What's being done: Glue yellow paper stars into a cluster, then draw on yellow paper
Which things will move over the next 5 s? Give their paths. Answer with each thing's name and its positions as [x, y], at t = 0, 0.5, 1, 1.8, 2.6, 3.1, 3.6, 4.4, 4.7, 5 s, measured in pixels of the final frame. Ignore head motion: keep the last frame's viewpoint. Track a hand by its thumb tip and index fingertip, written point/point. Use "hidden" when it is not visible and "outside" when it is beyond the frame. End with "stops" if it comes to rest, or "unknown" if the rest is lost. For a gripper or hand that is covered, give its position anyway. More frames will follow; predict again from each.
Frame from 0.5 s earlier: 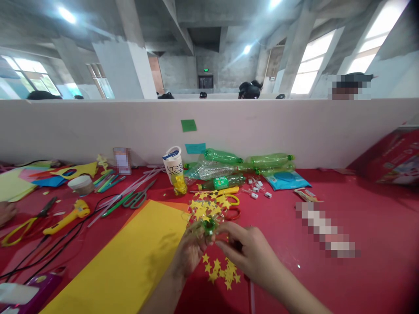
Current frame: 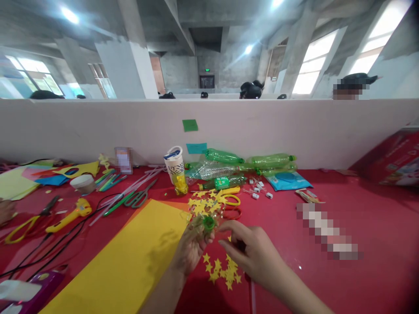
left hand: [205, 227]/[206, 220] [201, 226]/[201, 219] [196, 225]/[194, 218] [198, 225]/[196, 221] [198, 225]/[196, 219] [203, 226]/[202, 221] [205, 225]/[203, 216] stops
right hand: [224, 242]/[218, 234] [224, 234]/[222, 237] [222, 234]/[223, 239] [228, 235]/[230, 235] [227, 238]/[221, 230] [226, 237]/[219, 236] [223, 239]/[218, 239] [224, 239]/[218, 235] [223, 240]/[218, 231] [227, 236]/[220, 238]

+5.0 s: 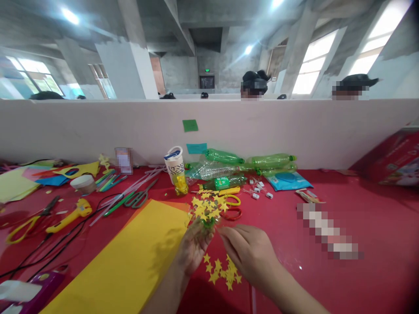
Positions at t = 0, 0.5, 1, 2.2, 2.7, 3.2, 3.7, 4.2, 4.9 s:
left hand: [204, 224]/[202, 215] [203, 224]/[202, 216] [201, 223]/[201, 215] [200, 222]/[201, 221] [200, 223]/[200, 220] [200, 224]/[200, 220] [198, 223]/[198, 219] [199, 228]/[197, 223] [200, 226]/[202, 213]
right hand: [227, 236]/[220, 238] [225, 239]/[220, 234] [240, 230]/[232, 227] [219, 239]/[223, 244] [221, 238]/[226, 236] [228, 241]/[226, 236] [223, 245]/[219, 245] [226, 238]/[219, 230] [227, 236]/[219, 231]

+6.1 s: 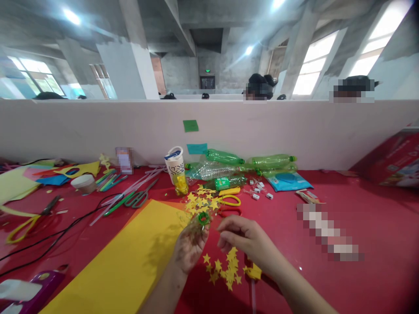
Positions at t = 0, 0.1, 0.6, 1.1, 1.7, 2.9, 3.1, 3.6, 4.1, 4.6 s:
right hand: [222, 234]/[219, 233] [222, 234]/[220, 236] [223, 237]/[227, 240] [223, 234]/[226, 238] [226, 242]/[226, 241] [223, 237]/[227, 235] [221, 242]/[218, 240] [226, 242]/[218, 233] [223, 237]/[218, 230] [221, 238]/[220, 244]

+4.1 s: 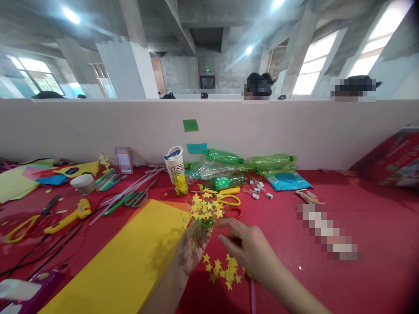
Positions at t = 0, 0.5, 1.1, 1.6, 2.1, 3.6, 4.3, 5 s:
right hand: [223, 237]/[217, 230] [220, 237]/[220, 244] [221, 239]/[213, 233] [226, 235]/[222, 236] [221, 235]/[224, 240] [225, 232]/[218, 225] [221, 235]/[225, 237] [222, 238]/[219, 235]

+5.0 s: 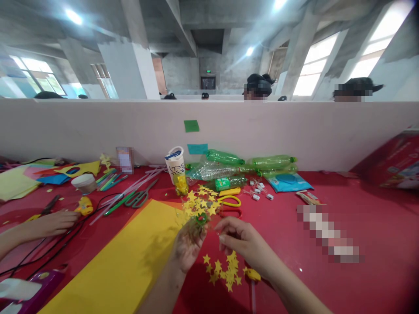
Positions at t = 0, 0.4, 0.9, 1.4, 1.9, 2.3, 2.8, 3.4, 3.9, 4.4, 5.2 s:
left hand: [196, 221]/[199, 213] [197, 224]/[198, 215] [199, 224]/[201, 218] [203, 226]/[203, 224] [204, 229]/[203, 218] [204, 232]/[202, 227] [204, 230]/[203, 223] [204, 227]/[204, 217] [200, 223]/[203, 220] [194, 230]/[199, 220] [192, 231]/[199, 220]
right hand: [223, 239]/[220, 236] [225, 238]/[218, 232] [225, 237]/[218, 232] [223, 239]/[218, 244] [223, 239]/[214, 233] [218, 242]/[212, 239] [216, 243]/[215, 247] [220, 241]/[213, 236] [221, 238]/[220, 242] [220, 239]/[224, 241] [221, 241]/[219, 236]

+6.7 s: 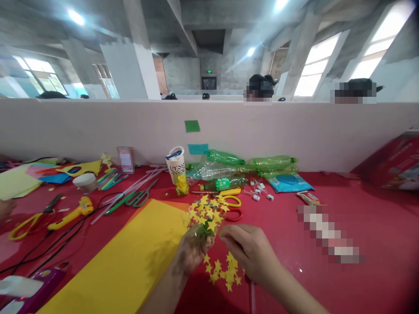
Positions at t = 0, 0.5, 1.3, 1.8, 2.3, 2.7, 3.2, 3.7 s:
left hand: [205, 229]/[205, 230] [201, 224]/[204, 225] [204, 228]/[205, 228] [205, 225]/[206, 226] [204, 225]/[205, 226] [203, 223]/[207, 224] [202, 222]/[206, 225] [200, 222]/[205, 228]
right hand: [225, 237]/[221, 242] [224, 241]/[218, 239] [219, 241]/[216, 244] [218, 243]/[214, 244] [220, 242]/[213, 239] [234, 230]/[230, 231] [230, 231]/[225, 225] [224, 236]/[216, 229]

